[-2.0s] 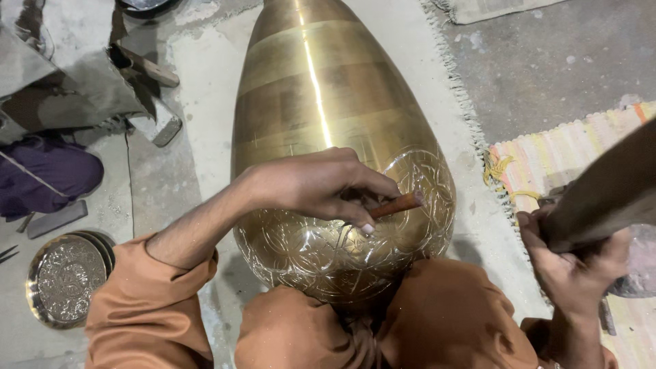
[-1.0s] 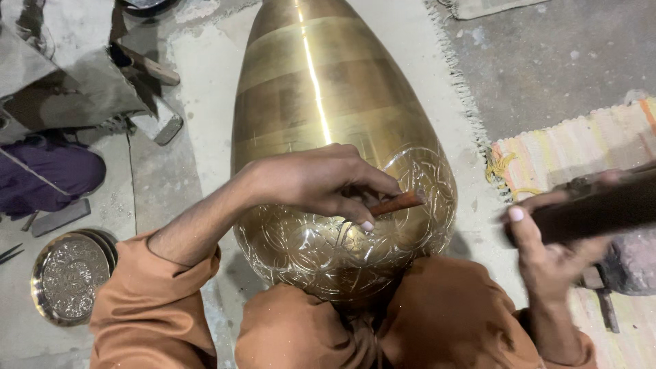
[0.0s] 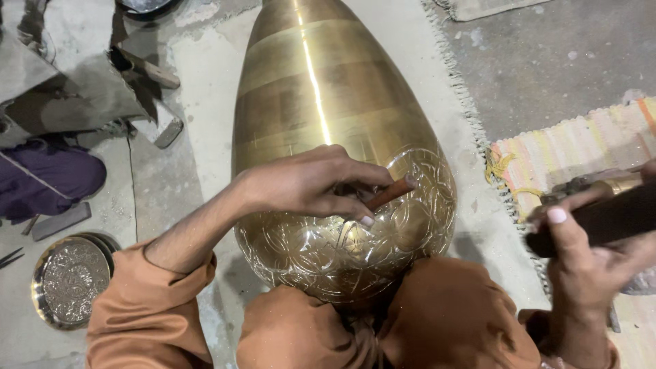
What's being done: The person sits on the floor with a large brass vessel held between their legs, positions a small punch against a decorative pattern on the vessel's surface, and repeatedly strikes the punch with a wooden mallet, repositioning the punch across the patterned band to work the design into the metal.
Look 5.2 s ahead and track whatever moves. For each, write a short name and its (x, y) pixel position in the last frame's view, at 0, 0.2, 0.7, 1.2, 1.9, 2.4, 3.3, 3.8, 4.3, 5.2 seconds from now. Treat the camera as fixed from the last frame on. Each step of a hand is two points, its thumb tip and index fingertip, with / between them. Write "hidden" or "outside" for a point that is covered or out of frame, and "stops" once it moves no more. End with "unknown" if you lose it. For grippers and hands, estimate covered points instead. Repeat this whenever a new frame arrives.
small reddish-brown punch: (387, 195) (389, 196) (389, 195) (388, 197) (394, 206) (397, 201) (341, 180) (366, 189) (365, 192) (378, 195)
flat dark wooden mallet: (605, 217) (608, 218) (491, 183) (587, 181) (531, 175) (486, 181) (513, 130) (459, 161) (422, 171) (477, 162)
left hand: (367, 226)/(399, 193) (371, 227)/(399, 195) (369, 228)/(401, 198) (359, 223)/(390, 197) (372, 233)/(410, 211) (373, 231)/(412, 206) (347, 212)/(356, 159) (352, 221)/(376, 188) (356, 216)/(377, 185) (363, 226)/(397, 192)
right hand: (555, 215)/(575, 210) (551, 206)/(563, 210) (492, 217)/(515, 192) (497, 219)/(539, 179) (516, 227)/(576, 201) (490, 223)/(503, 202) (511, 205)/(540, 168) (514, 202)/(531, 159) (467, 197)/(495, 155) (500, 192)/(517, 167)

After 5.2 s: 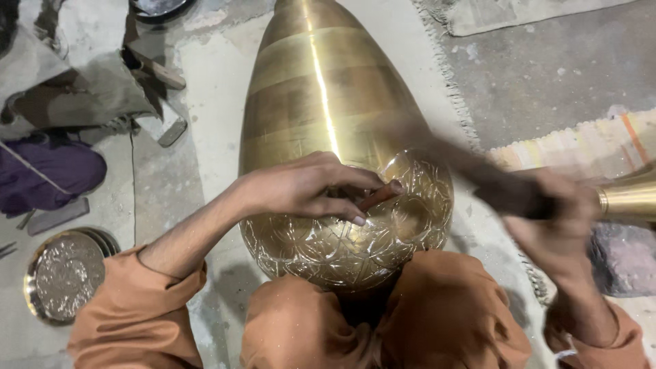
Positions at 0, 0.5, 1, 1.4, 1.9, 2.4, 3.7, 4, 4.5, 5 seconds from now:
small reddish-brown punch: (377, 197) (333, 157) (207, 201) (213, 219) (255, 228) (314, 205) (366, 193) (363, 198) stops
flat dark wooden mallet: (472, 169) (602, 173) (622, 193) (601, 162) (577, 159) (569, 164) (473, 174) (465, 173) (505, 172) (549, 138)
left hand: (361, 226)/(395, 194) (334, 180)/(345, 157) (229, 217)/(221, 195) (232, 240)/(229, 217) (268, 252)/(269, 232) (320, 231)/(327, 209) (352, 226)/(379, 189) (347, 226)/(373, 193) (352, 227)/(376, 196) (354, 229)/(380, 198)
right hand: (493, 198)/(510, 174) (527, 205)/(555, 206) (559, 232)/(603, 226) (532, 228)/(569, 218) (513, 229)/(546, 221) (510, 234)/(540, 224) (505, 211)/(526, 175) (485, 203)/(504, 178) (498, 207)/(505, 180) (483, 206)/(504, 183)

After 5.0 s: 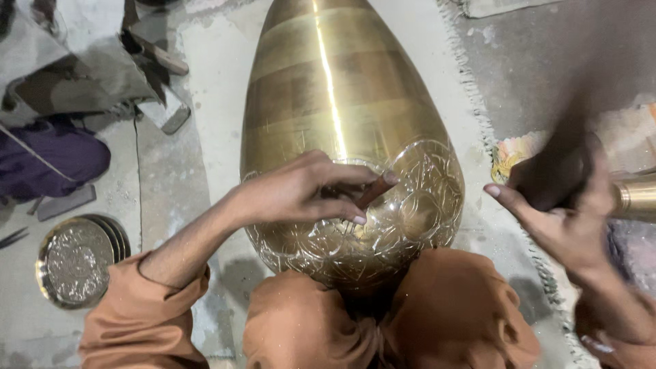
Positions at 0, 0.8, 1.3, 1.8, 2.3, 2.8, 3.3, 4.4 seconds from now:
flat dark wooden mallet: (569, 128) (541, 150) (442, 174) (453, 167) (495, 165) (568, 129) (550, 124) (576, 123)
left hand: (359, 221)/(386, 189) (357, 217)/(383, 189) (358, 218)/(391, 182) (360, 220)/(384, 194) (361, 215)/(389, 185) (358, 219)/(390, 188) (353, 214)/(385, 186) (351, 211)/(377, 185)
right hand: (494, 198)/(517, 175) (497, 195)/(505, 191) (496, 195)/(556, 137) (485, 189)/(514, 144) (499, 187)/(519, 156) (491, 195)/(541, 142) (491, 188)/(528, 139) (493, 179)/(530, 130)

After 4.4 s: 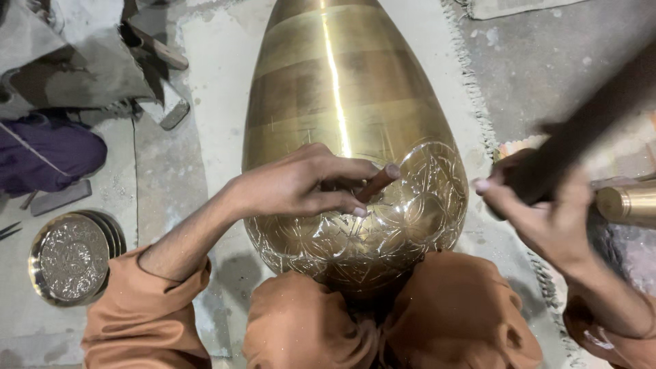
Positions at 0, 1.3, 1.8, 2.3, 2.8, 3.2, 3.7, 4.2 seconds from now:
small reddish-brown punch: (375, 184) (373, 181) (368, 182) (362, 186) (359, 185) (359, 183) (357, 184) (299, 122)
flat dark wooden mallet: (579, 128) (577, 120) (576, 132) (425, 162) (510, 153) (513, 152) (546, 110) (513, 144)
left hand: (352, 211)/(379, 186) (354, 211)/(382, 180) (348, 209)/(372, 180) (345, 211)/(370, 187) (342, 210)/(366, 187) (342, 208)/(364, 187) (337, 208)/(360, 185) (320, 158)/(327, 141)
right hand: (495, 182)/(533, 133) (504, 177)/(548, 126) (493, 174)/(528, 123) (479, 187)/(511, 139) (486, 183)/(498, 166) (490, 184)/(505, 144) (485, 182)/(500, 142) (494, 211)/(514, 197)

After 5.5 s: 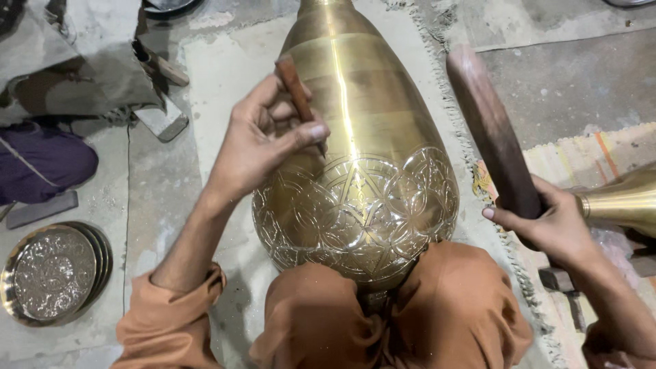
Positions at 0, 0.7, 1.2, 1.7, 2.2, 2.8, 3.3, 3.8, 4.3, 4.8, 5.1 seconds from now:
small reddish-brown punch: (299, 100) (343, 119) (335, 118) (337, 116) (336, 116) (341, 119) (343, 119) (339, 120) (335, 118) (339, 120) (339, 123)
flat dark wooden mallet: (494, 133) (459, 60) (402, 56) (390, 72) (415, 48) (385, 72) (390, 73) (449, 28) (446, 19) (389, 82) (388, 87)
left hand: (317, 127)/(309, 98) (359, 140)/(354, 122) (351, 139)/(346, 125) (349, 142)/(345, 124) (346, 141)/(344, 119) (348, 147)/(349, 113) (348, 149)/(350, 117) (345, 149)/(349, 116) (341, 148)/(345, 120) (341, 149)/(346, 120) (341, 153)/(346, 127)
right hand: (492, 214)/(505, 199) (512, 137)/(519, 53) (479, 72)/(468, 18) (472, 86)/(469, 28) (470, 99)/(441, 40) (458, 105)/(440, 33) (473, 102)/(464, 54) (451, 95)/(459, 1) (454, 84)/(473, 43) (455, 105)/(447, 36) (455, 110)/(442, 53)

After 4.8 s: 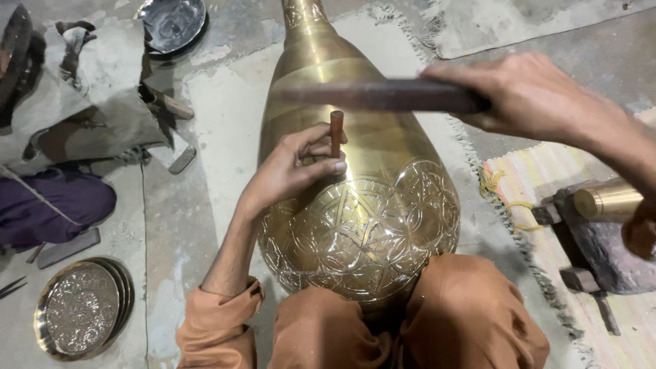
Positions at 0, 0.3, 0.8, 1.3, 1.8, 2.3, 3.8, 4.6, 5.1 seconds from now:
small reddish-brown punch: (336, 137) (336, 140) (331, 138) (328, 140) (326, 141) (324, 142) (321, 148) (317, 148) (314, 150)
flat dark wooden mallet: (381, 95) (381, 100) (421, 66) (390, 94) (364, 92) (380, 70) (426, 46) (380, 78) (429, 45)
left hand: (342, 165)/(344, 136) (342, 168)/(344, 143) (337, 168)/(341, 136) (336, 169)/(339, 144) (334, 169)/(339, 138) (333, 168)/(335, 146) (329, 174)/(331, 153) (328, 176)/(328, 154) (327, 177)/(326, 158)
right hand: (450, 110)/(432, 46) (451, 116)/(430, 63) (437, 113)/(438, 34) (441, 114)/(433, 37) (444, 119)/(423, 49) (440, 113)/(420, 55) (423, 110)/(411, 40) (430, 123)/(409, 53) (429, 108)/(417, 28)

